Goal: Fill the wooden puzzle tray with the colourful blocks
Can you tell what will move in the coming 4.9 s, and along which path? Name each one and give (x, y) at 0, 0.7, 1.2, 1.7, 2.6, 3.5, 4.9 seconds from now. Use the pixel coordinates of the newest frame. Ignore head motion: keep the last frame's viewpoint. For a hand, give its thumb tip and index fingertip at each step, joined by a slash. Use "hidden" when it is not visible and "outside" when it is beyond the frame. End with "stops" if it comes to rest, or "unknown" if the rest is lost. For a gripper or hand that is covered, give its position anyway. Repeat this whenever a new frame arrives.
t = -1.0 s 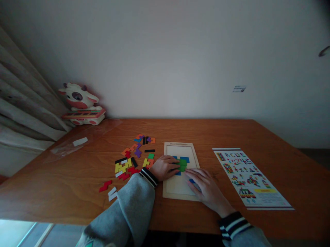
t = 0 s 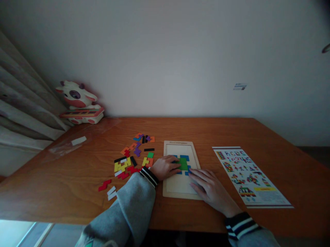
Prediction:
left hand: (181, 171)/(181, 166) (181, 172)/(181, 167) (181, 171)/(181, 167) (181, 171)/(181, 167) (182, 171)/(181, 166) (155, 150)/(158, 147) (140, 151)/(140, 146)
right hand: (193, 184)/(188, 175) (186, 169)/(182, 161) (187, 170)/(182, 163) (187, 170)/(182, 164) (187, 170)/(183, 163) (194, 159)/(190, 157) (197, 157)/(194, 156)

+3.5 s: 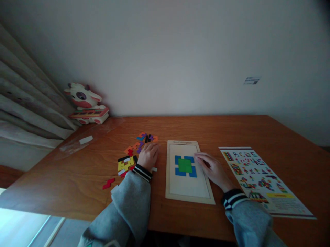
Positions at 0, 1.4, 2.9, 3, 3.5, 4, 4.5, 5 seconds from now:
purple T-shaped block: hidden (140, 151) (181, 175) (183, 177) (185, 179) (184, 172) (172, 166) (174, 168)
left hand: (158, 150)/(161, 146) (143, 151)/(143, 145) (185, 169)/(182, 167) (186, 170)/(183, 169) (186, 173)/(186, 172) (185, 176)/(184, 168) (172, 162)/(174, 162) (175, 167)/(178, 166)
right hand: (198, 160)/(194, 158) (201, 158)/(198, 157) (188, 183)/(187, 176) (188, 183)/(187, 177) (190, 183)/(188, 177) (190, 180)/(188, 174) (195, 176)/(192, 172) (194, 176)/(191, 172)

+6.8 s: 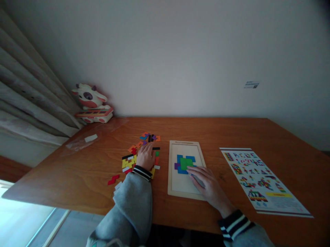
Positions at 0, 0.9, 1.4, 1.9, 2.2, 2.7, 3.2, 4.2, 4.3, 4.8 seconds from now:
purple T-shaped block: hidden hidden hidden (170, 157) (190, 177) (192, 175) (194, 178) (188, 176) stops
left hand: (155, 151)/(156, 144) (145, 149)/(148, 144) (145, 147)/(147, 144) (170, 156)/(167, 154) (189, 174)/(186, 171) (191, 180)/(191, 175) (192, 182)/(192, 180) (181, 171)/(184, 170) (182, 171)/(184, 170) (160, 153)/(163, 150)
right hand: (192, 178)/(186, 172) (203, 171)/(200, 167) (203, 171)/(199, 167) (199, 174)/(195, 170) (190, 182)/(190, 179) (197, 180)/(195, 174) (195, 184)/(191, 171) (191, 184)/(186, 176) (191, 184)/(186, 176) (194, 182)/(190, 173)

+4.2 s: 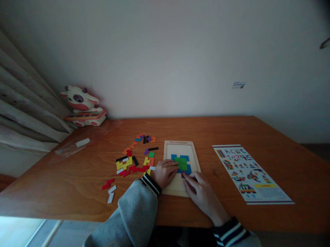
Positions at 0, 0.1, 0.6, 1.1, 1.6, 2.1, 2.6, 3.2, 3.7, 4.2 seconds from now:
purple T-shaped block: (146, 152) (146, 152) (146, 152) (145, 152) (184, 175) (186, 174) (191, 163) stops
left hand: (177, 170)/(180, 169) (177, 171)/(180, 169) (156, 154)/(158, 150) (149, 151)/(149, 149) (184, 176)/(183, 174) (185, 174)/(186, 173) (175, 167)/(178, 163) stops
right hand: (187, 182)/(182, 175) (187, 182)/(182, 175) (189, 180)/(186, 172) (192, 179)/(189, 170) (191, 180)/(189, 174) (192, 177)/(189, 171) (194, 160)/(191, 158) (192, 160)/(187, 157) (191, 162)/(187, 155) (189, 166)/(185, 158)

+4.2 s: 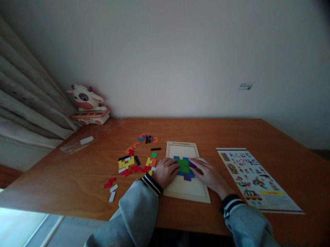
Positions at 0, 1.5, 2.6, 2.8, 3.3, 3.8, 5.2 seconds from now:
purple T-shaped block: (152, 139) (163, 144) (179, 156) (179, 156) (176, 156) stops
left hand: (178, 170)/(180, 166) (161, 145)/(162, 143) (180, 168)/(181, 165) (180, 168)/(181, 165) (181, 173)/(183, 164) (180, 174)/(182, 165) (176, 172)/(177, 166)
right hand: (192, 168)/(187, 160) (196, 159)/(193, 155) (182, 154)/(178, 153) (181, 155)/(178, 155) (192, 168)/(189, 158) (191, 178)/(186, 165) (185, 176)/(179, 167)

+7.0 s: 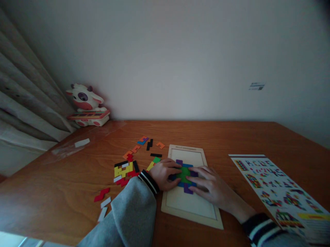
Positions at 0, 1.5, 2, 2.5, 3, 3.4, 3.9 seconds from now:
left hand: (180, 180)/(183, 174) (170, 164)/(177, 160) (169, 173)/(179, 166) (169, 170)/(178, 165) (149, 151)/(151, 147) (150, 151)/(152, 151) (150, 153)/(154, 149)
right hand: (192, 188)/(186, 179) (204, 176)/(198, 171) (198, 184)/(190, 176) (200, 180)/(193, 174) (204, 172)/(200, 169) (202, 158)/(199, 158) (203, 158)/(200, 157)

